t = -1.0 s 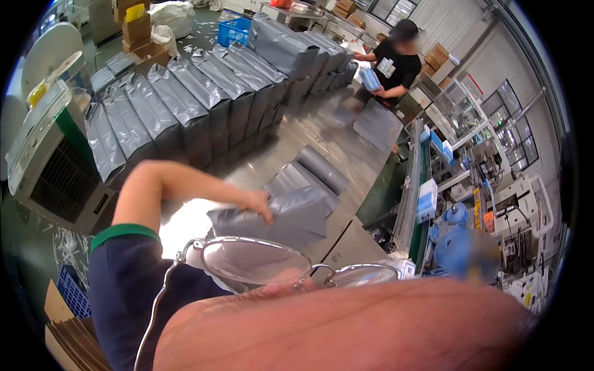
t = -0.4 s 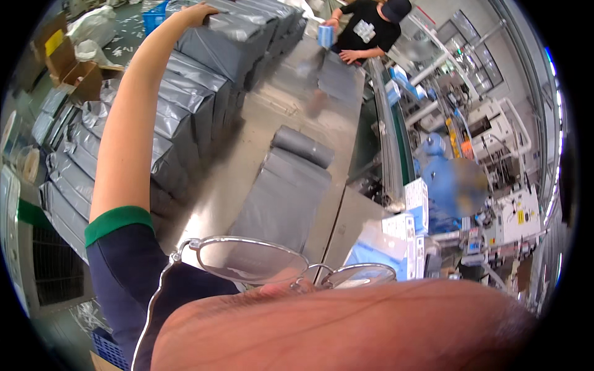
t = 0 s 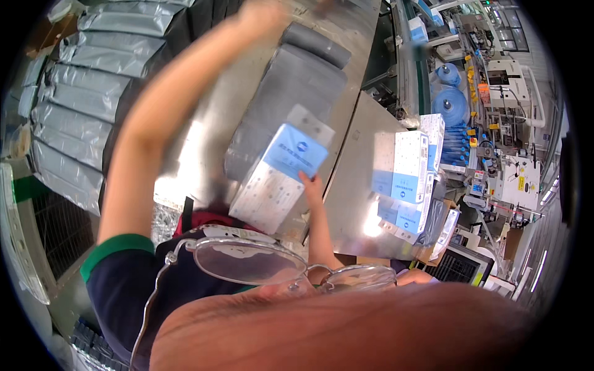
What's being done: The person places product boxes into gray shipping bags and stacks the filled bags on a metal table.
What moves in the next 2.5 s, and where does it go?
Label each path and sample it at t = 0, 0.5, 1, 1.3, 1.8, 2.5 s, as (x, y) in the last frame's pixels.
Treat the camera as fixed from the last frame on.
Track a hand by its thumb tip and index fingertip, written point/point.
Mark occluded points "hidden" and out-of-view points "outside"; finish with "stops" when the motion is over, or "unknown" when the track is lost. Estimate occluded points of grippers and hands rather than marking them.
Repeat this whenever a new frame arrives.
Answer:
blue and white product box: (278, 178) (256, 194) (262, 180) hidden hidden hidden
gray plastic shipping bag: (280, 111) (290, 110) (294, 107) (267, 154) (276, 142) (283, 141)
left hand: (271, 26)/(274, 14) (265, 130)/(262, 125) (250, 139)/(249, 134) (221, 199)/(220, 197) (226, 200)/(222, 203) (226, 184)/(240, 180)
right hand: (305, 174)/(316, 166) (284, 157)/(289, 150) (302, 156)/(307, 154) (280, 210)/(278, 207) (259, 217)/(262, 212) (296, 207)/(291, 196)

